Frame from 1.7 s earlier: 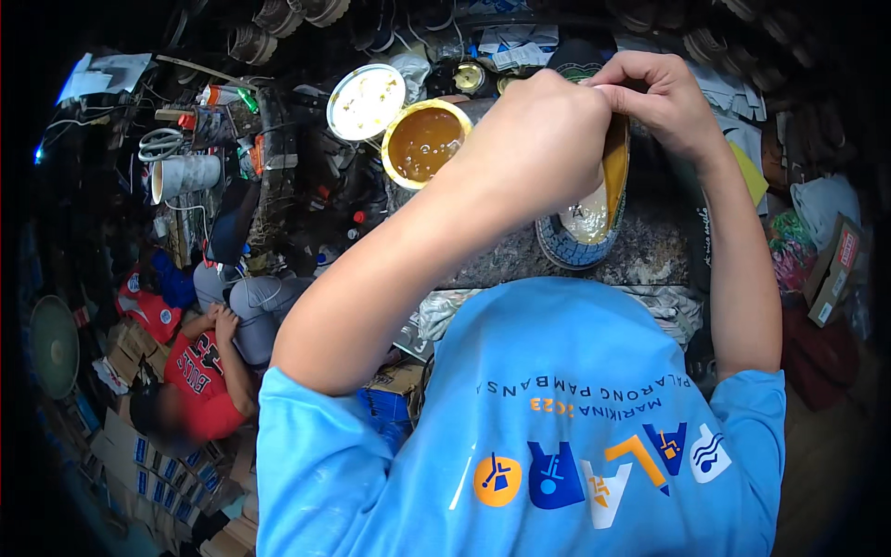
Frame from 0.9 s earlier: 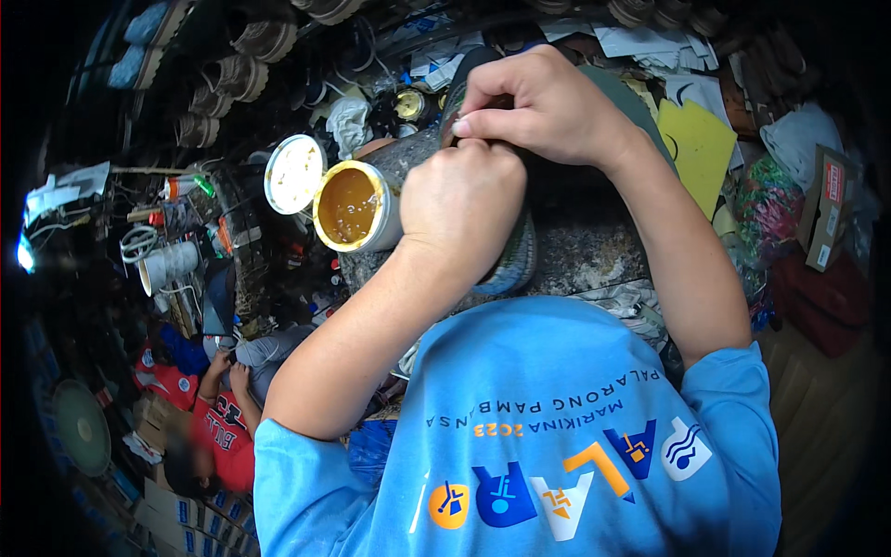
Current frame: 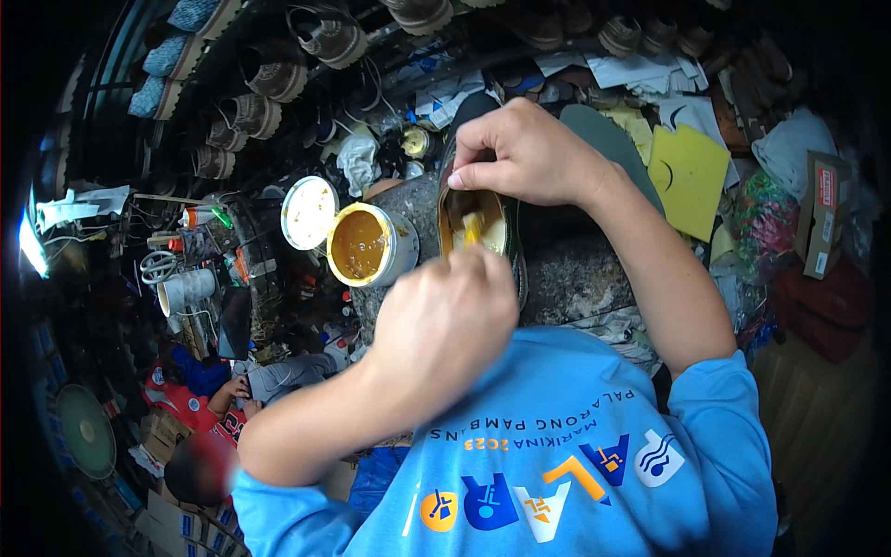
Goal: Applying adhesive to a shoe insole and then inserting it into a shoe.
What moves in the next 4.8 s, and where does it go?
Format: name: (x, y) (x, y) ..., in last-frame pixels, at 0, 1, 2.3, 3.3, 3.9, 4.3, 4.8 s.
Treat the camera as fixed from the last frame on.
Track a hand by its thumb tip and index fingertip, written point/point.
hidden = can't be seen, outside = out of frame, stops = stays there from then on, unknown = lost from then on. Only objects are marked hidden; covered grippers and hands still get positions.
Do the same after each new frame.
green, brown and black brogue shoe: (477, 206) (491, 201) (492, 206) (457, 203) (458, 203) (467, 189) (474, 178)
yellow-handled glue brush: (472, 234) hidden (464, 267) (297, 256) (310, 237) (319, 256) (331, 281)
dark green insole with white lettering: (613, 156) (613, 156) (613, 156) (613, 156) (626, 196) (512, 213) (426, 208)
left hand: (477, 288)/(469, 277) (473, 241)/(472, 230) (468, 285)/(459, 283) (303, 286)/(286, 279) (360, 289)/(331, 276) (460, 258)/(489, 238) (362, 260)/(376, 220)
right hand: (455, 183)/(467, 169) (457, 186)/(466, 177) (462, 187)/(461, 183) (508, 205)/(498, 181) (642, 284)/(675, 233) (588, 341)/(705, 244) (556, 322)/(568, 281)

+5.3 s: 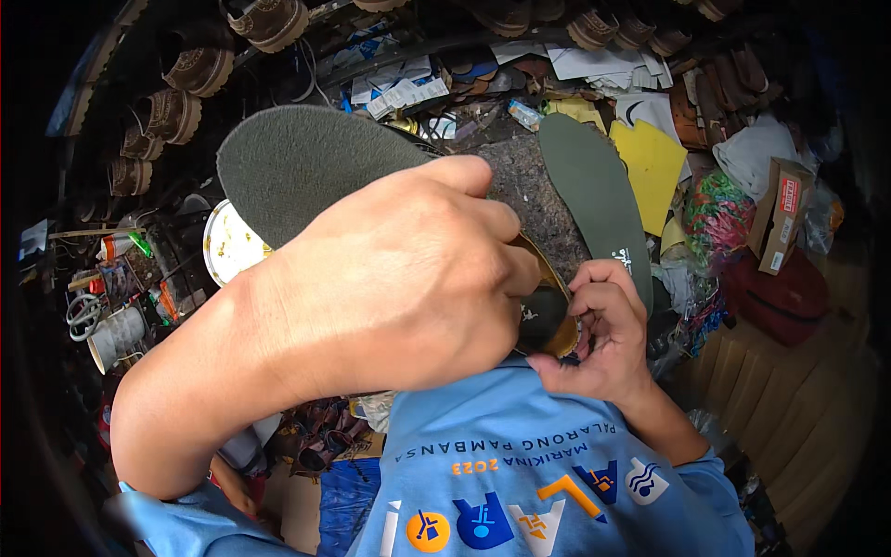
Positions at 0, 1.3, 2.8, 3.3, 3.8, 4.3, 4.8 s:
green, brown and black brogue shoe: (536, 278) (465, 223) (428, 168) (428, 182) (424, 164) stops
dark green insole with white lettering: (355, 188) (405, 169) (476, 254) (428, 232) (427, 191) hidden hidden
left hand: (459, 323)/(452, 310) (387, 216)/(356, 154) (403, 285)/(460, 219) (392, 283)/(378, 236) (543, 182)/(460, 231) (518, 197)/(447, 235) (454, 232)/(434, 222)
right hand: (533, 359)/(570, 310) (476, 349)/(481, 345) (442, 317)/(425, 288) (439, 333)/(438, 319) (435, 319)/(425, 301) (441, 323)/(433, 304) (439, 322)/(432, 311)

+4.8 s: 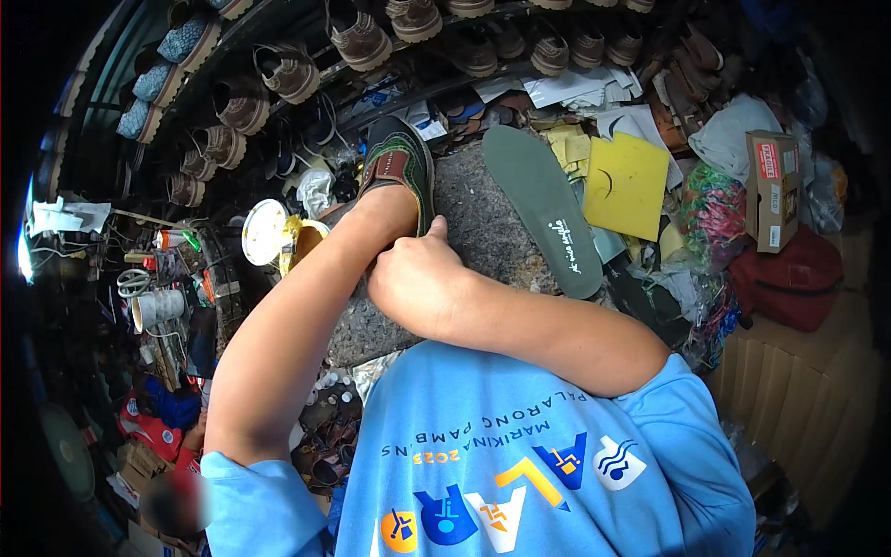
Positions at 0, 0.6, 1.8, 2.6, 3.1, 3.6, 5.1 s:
green, brown and black brogue shoe: (398, 181) (402, 182) (403, 178) (408, 176) (396, 190) (399, 201) (403, 183)
dark green insole with white lettering: hidden hidden hidden hidden (397, 222) (403, 240) hidden
left hand: (427, 231)/(415, 227) (420, 236)/(410, 220) (416, 202)/(404, 167) (414, 195)/(402, 160) (340, 237)/(365, 215) (423, 318)/(409, 307) (388, 245)/(399, 241)
right hand: (406, 294)/(404, 289) (413, 300)/(416, 296) (408, 287)/(409, 283) (409, 288)/(408, 282) (414, 282)/(415, 271) (440, 258)/(442, 255) (405, 295)/(410, 295)

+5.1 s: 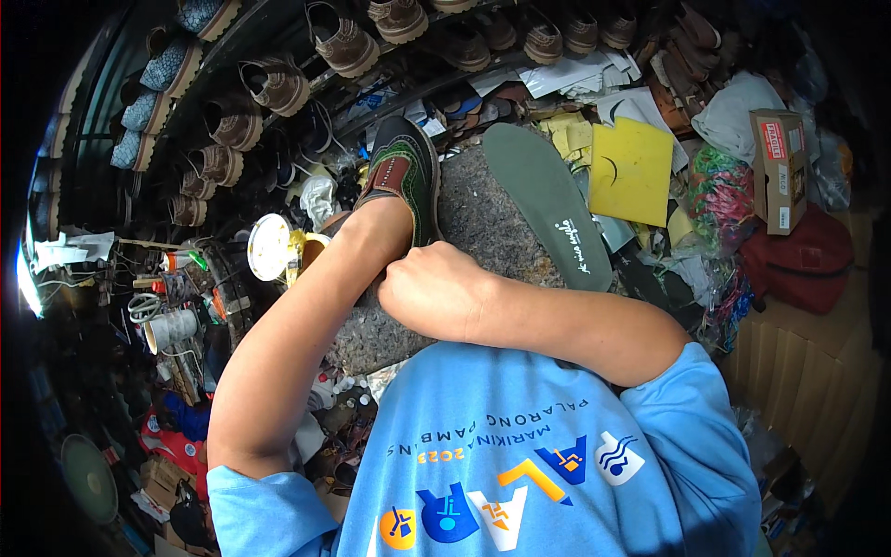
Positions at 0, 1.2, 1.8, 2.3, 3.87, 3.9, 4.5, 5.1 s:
green, brown and black brogue shoe: (402, 188) (403, 211) (415, 212) (410, 211) (408, 207) (408, 207) (396, 210) (404, 217)
dark green insole with white lettering: hidden (408, 258) (437, 260) (420, 256) (428, 253) (428, 252) (406, 257) (415, 269)
left hand: (393, 250)/(404, 245) (393, 330)/(404, 296) (428, 338)/(429, 337) (351, 307)/(342, 278) (395, 283)/(405, 255) (393, 285)/(404, 257) (385, 320)/(405, 298) (405, 359)/(424, 321)
right hand: (412, 301)/(417, 300) (432, 238)/(440, 234) (469, 258)/(478, 253) (465, 261)/(470, 249) (444, 313)/(444, 303) (445, 313)/(445, 303) (462, 271)/(467, 262) (455, 271)/(462, 262)

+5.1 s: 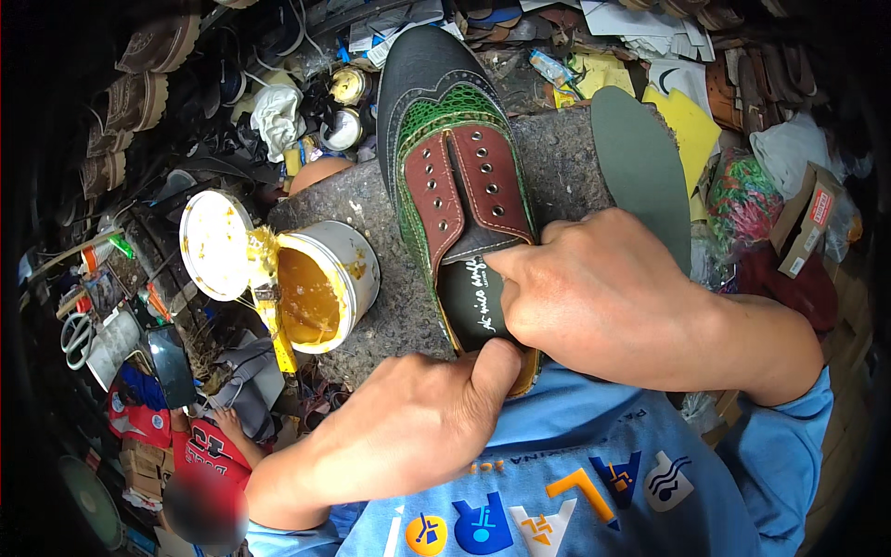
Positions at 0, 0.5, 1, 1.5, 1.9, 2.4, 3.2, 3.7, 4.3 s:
green, brown and black brogue shoe: (459, 206) (469, 205) (479, 204) (461, 214) (461, 207) (447, 210) (473, 207) (834, 211) hidden
dark green insole with white lettering: (473, 295) (495, 280) (512, 272) (491, 287) (476, 280) (458, 268) (482, 204) (823, 241) hidden
left hand: (462, 418)/(486, 371) (350, 364)/(334, 334) (417, 362)/(406, 323) (401, 360)/(402, 331) (370, 376)/(373, 355) (440, 348)/(445, 309) (373, 366)/(384, 329) (417, 350)/(424, 328) (389, 356)/(385, 313)
right hand: (543, 317)/(554, 307) (573, 346)/(572, 332) (560, 341)/(563, 337) (577, 376)/(599, 289) (479, 371)/(516, 298) (465, 352)/(507, 285) (464, 324)/(539, 167) (724, 391)/(837, 252) unknown

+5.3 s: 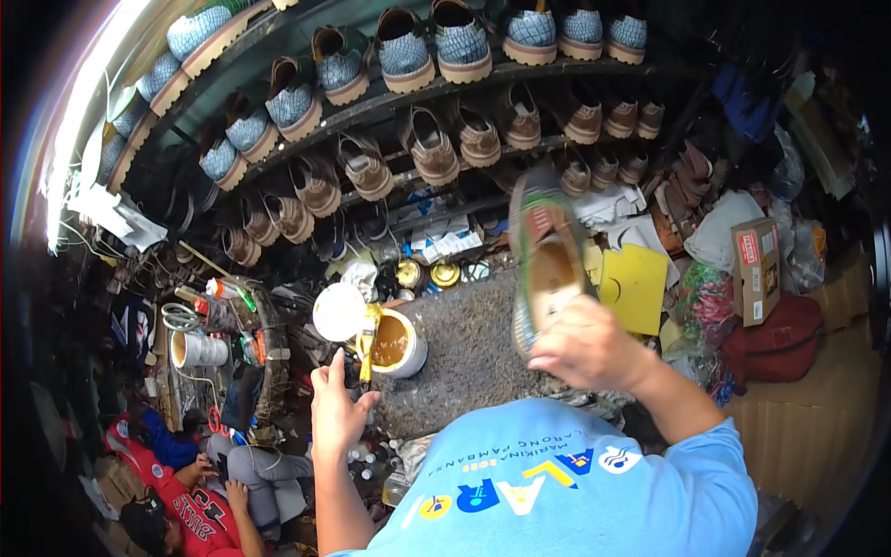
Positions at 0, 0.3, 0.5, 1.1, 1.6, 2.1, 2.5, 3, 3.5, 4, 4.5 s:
green, brown and black brogue shoe: (547, 258) (483, 313) stops
yellow-handled glue brush: (368, 343) (365, 347) (352, 346) (353, 341) (347, 380) (185, 322) (211, 357) (414, 357) (492, 347) (492, 334) (479, 323)
left hand: (375, 398)/(337, 354) (377, 384)/(356, 352) (354, 361)/(341, 345) (333, 334)/(337, 341) (311, 363)/(319, 375) (131, 340)/(158, 346) (170, 412)/(166, 364) (393, 410)/(393, 377) (505, 358)/(498, 356) (493, 339)/(487, 340) (484, 330)/(474, 337)
right hand: (535, 365)/(539, 351) (511, 409)/(501, 387) (524, 400)/(516, 352) (528, 396)/(526, 383) (520, 400)/(524, 336) (525, 395)/(521, 336) (528, 391)/(526, 336) (519, 396)/(525, 339) stops

